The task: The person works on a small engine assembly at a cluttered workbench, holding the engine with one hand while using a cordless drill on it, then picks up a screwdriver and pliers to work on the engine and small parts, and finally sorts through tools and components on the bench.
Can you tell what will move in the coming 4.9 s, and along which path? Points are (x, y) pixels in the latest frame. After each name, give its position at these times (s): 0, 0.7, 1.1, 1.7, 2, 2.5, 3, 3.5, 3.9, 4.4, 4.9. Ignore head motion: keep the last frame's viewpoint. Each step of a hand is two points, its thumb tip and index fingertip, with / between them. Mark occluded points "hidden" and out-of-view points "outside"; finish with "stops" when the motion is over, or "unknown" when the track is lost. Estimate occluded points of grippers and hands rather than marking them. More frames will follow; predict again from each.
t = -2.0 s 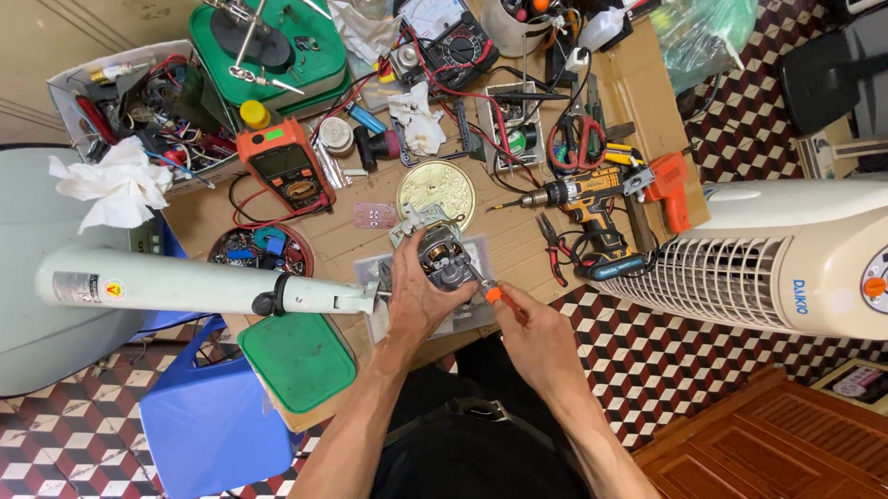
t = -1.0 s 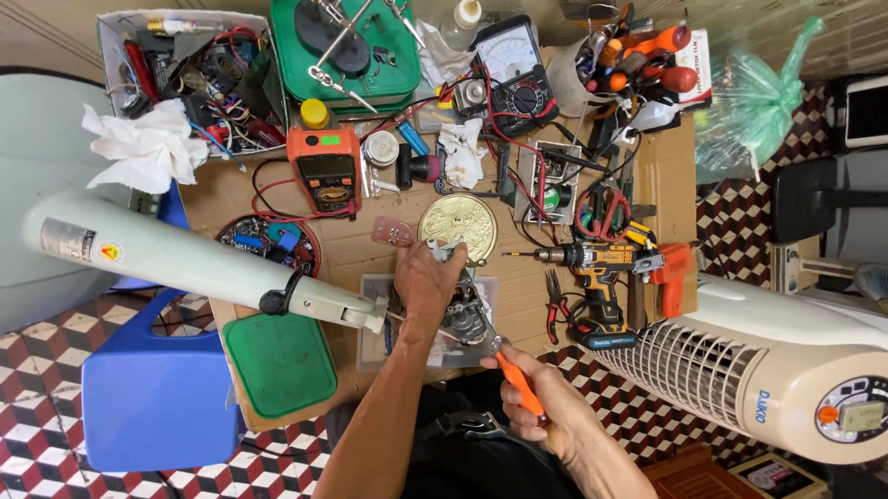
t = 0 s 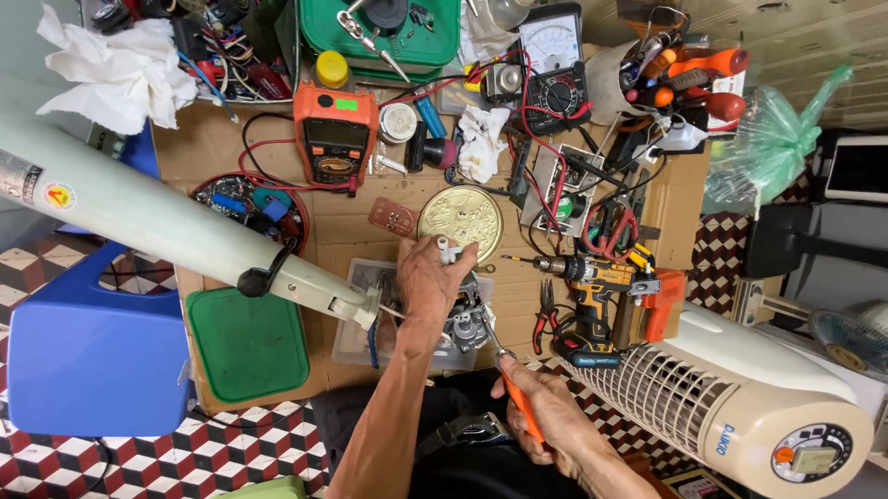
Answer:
metal fan motor assembly: (461, 308) (466, 311) (467, 312) (472, 324) (477, 325) (481, 297) stops
orange screwdriver with dark grip inlay: (515, 391) (510, 360) (519, 397) (535, 404) (538, 406) (646, 407) (657, 342) (647, 316) (551, 294) (509, 288) (499, 287)
left hand: (473, 249)/(448, 252) (473, 248)/(449, 251) (474, 246)/(453, 243) (462, 280)/(423, 239) (502, 387)/(507, 350) (563, 380)/(554, 336) (666, 345)/(652, 325) (658, 349)/(643, 311) (565, 287)/(554, 286) (511, 278)/(511, 277) (501, 275)/(500, 279)
right hand: (507, 356)/(497, 395) (504, 359)/(512, 409) (528, 351)/(498, 399) (590, 387)/(524, 381) (569, 415)/(529, 386) (662, 445)/(644, 384) (691, 366)/(664, 337) (705, 300)/(677, 272) (712, 175)/(706, 162) (684, 131)/(683, 109) (701, 80)/(701, 61)

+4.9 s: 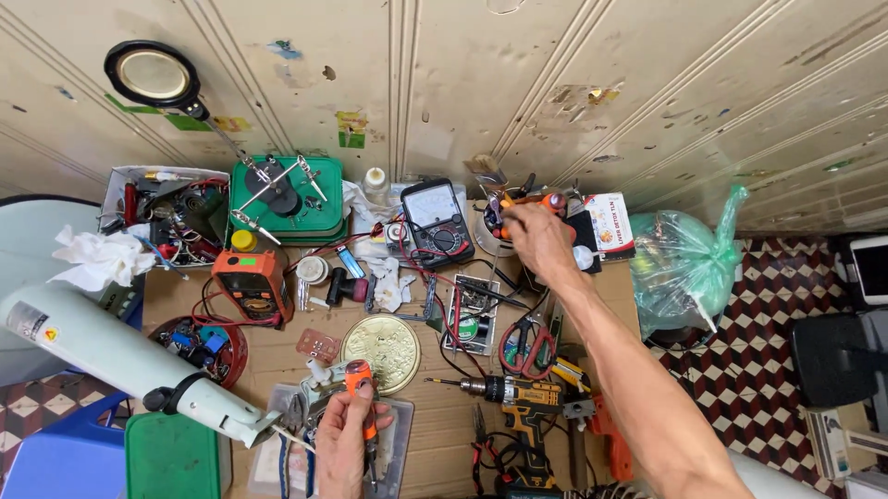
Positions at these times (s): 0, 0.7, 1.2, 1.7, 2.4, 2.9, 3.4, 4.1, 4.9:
orange screwdriver with dark grip inlay: (364, 402) (356, 406) (372, 394) (382, 402) (461, 350) (409, 363) (442, 343) (457, 412) (405, 413)
orange screwdriver with long shaft: (551, 204) (551, 204) (560, 208) (584, 200) (525, 338) (445, 382) (483, 403) (491, 384) (451, 446)
left hand: (362, 390)/(370, 396) (355, 390)/(363, 393) (367, 382)/(375, 384) (372, 387)/(382, 392) (467, 305)/(477, 300) (425, 321)/(427, 334) (455, 308)/(457, 326) (490, 407)/(475, 375) (445, 427)/(439, 431)
right hand: (510, 224)/(510, 211) (594, 246)/(599, 226) (578, 218)/(584, 196) (587, 207)/(595, 183) (561, 363)/(564, 356) (445, 389)/(434, 381) (492, 394)/(468, 397) (504, 387)/(484, 373) (525, 476)/(524, 470)

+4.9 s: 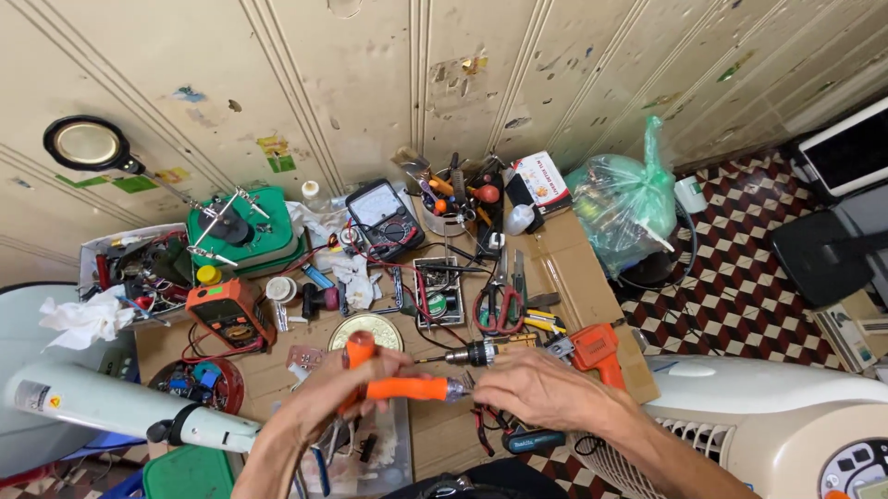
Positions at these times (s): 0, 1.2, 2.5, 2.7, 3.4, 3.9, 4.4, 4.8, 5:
orange screwdriver with dark grip inlay: (358, 363) (433, 390) stops
orange screwdriver with long shaft: (416, 388) (354, 321) (345, 334) (327, 329) (304, 326) (303, 329) (281, 333) (271, 326) (279, 323)
red and black needle-nose pliers: (486, 424) (486, 424) (568, 358) (491, 425) (403, 382) (393, 373) (363, 372) (336, 374) (349, 367)
left hand: (402, 371)/(405, 381) (356, 292)/(362, 307) (293, 308)/(327, 303) (269, 309)/(306, 298) (246, 313)/(276, 299) (247, 312)/(273, 299) (229, 306)/(265, 298) (220, 297)/(254, 303) (219, 297)/(252, 300)
right hand: (480, 390)/(483, 389) (401, 429)/(419, 463) (550, 303)/(523, 302) (473, 375)/(454, 387) (399, 402)/(399, 406) (386, 387)/(403, 401) (356, 402)/(372, 405) (330, 396)/(357, 393) (340, 385)/(369, 382)

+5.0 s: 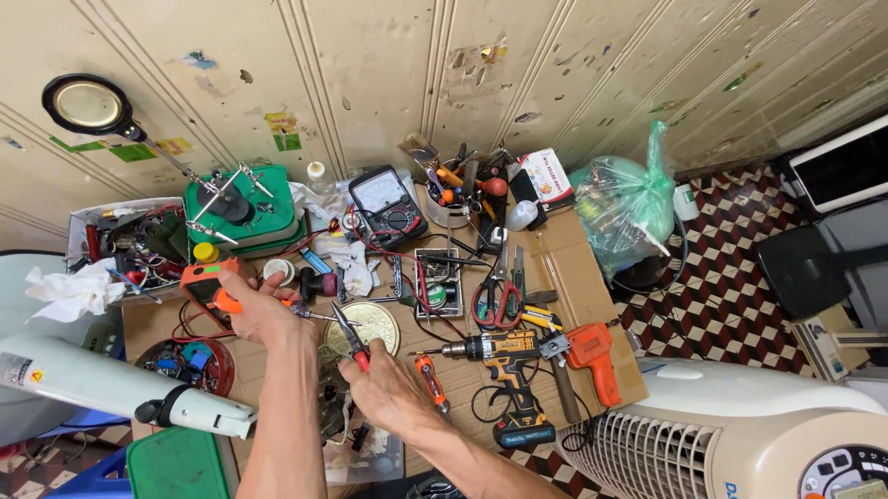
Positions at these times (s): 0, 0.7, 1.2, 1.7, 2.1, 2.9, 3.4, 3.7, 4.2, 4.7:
orange screwdriver with long shaft: (282, 302) (314, 326) (347, 314) (402, 292) (569, 210) (539, 123) (476, 118) (475, 108) (454, 130) (454, 130)
red and black needle-nose pliers: (355, 345) (389, 364) (422, 353) (463, 335) (463, 373) stops
left hand: (223, 272)/(254, 278) (279, 309)/(310, 317) (306, 282)/(332, 287) (429, 281)/(406, 269) (491, 227)/(447, 203) (440, 175)/(437, 168) (450, 173)/(441, 170) (452, 184)/(438, 172) (454, 195)/(409, 176) (449, 195)/(411, 175)
right hand: (345, 363)/(371, 363) (389, 388)/(415, 376) (411, 360)/(430, 357) (462, 331)/(474, 302) (557, 209)/(579, 199) (529, 118)/(543, 110) (471, 126)/(477, 109) (468, 116)/(477, 99) (517, 126)/(508, 110) (496, 185)/(490, 179)

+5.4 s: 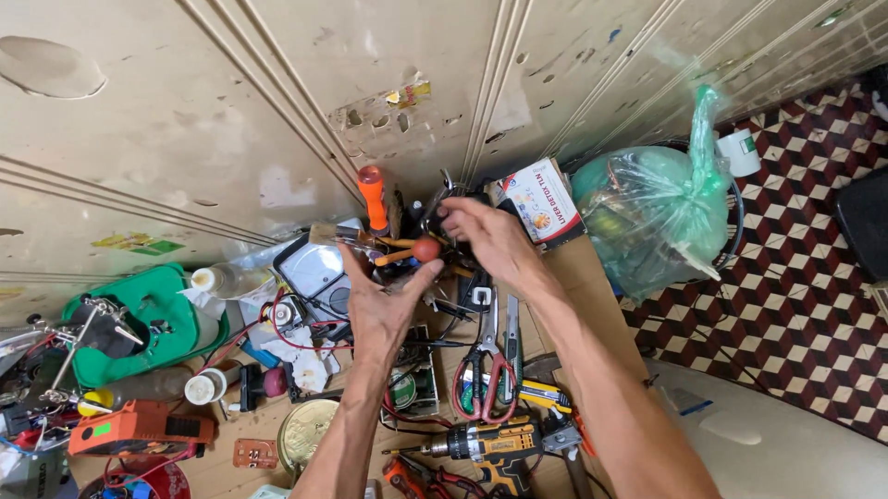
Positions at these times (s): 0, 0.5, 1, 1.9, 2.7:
tool with round red wooden handle: (426, 249) (398, 242) stops
wooden-handled brush: (361, 238) (344, 234) stops
left hand: (434, 268)/(339, 239) (377, 245)/(321, 237) (387, 259)/(326, 240) (395, 275)/(342, 252) (425, 304)/(356, 258)
right hand: (455, 230)/(446, 217) (470, 260)/(469, 242) (484, 251)/(487, 228) (455, 237)/(454, 230) (459, 253)/(454, 236)

